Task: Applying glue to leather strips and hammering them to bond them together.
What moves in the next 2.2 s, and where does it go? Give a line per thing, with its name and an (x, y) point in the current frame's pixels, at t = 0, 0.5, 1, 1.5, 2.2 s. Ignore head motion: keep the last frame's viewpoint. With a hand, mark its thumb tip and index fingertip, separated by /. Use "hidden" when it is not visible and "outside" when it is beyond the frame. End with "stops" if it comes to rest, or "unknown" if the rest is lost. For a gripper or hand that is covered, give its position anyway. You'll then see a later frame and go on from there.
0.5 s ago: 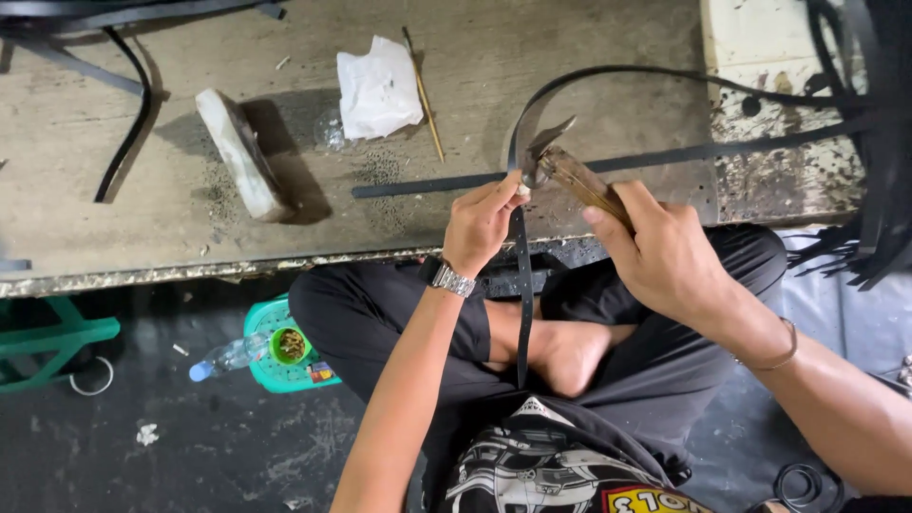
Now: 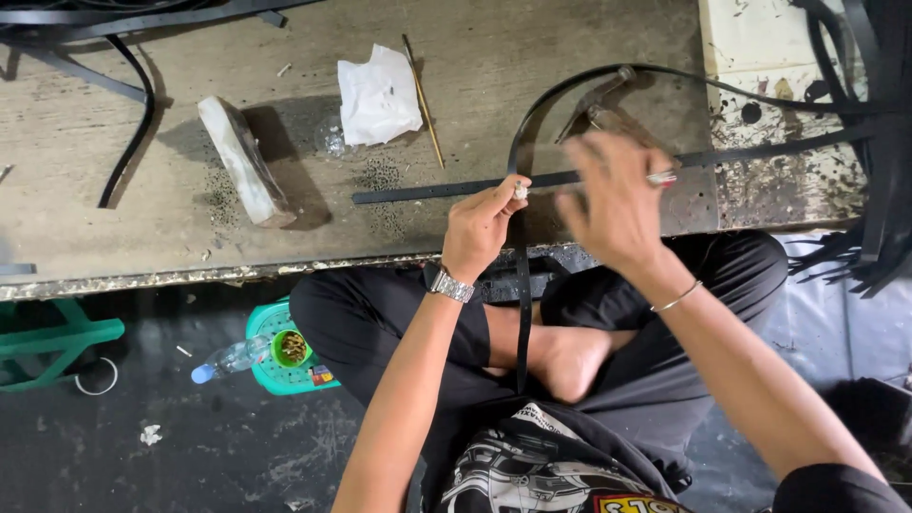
metal hole punch with white top: (520, 194) (468, 168) (448, 197) stops
left hand: (523, 194)/(526, 172) (453, 155)/(458, 141) (447, 179)/(460, 172) stops
right hand: (565, 193)/(566, 142) (518, 227)/(521, 173) (523, 269)/(514, 211) (508, 241)/(501, 198) (494, 277)/(496, 266)

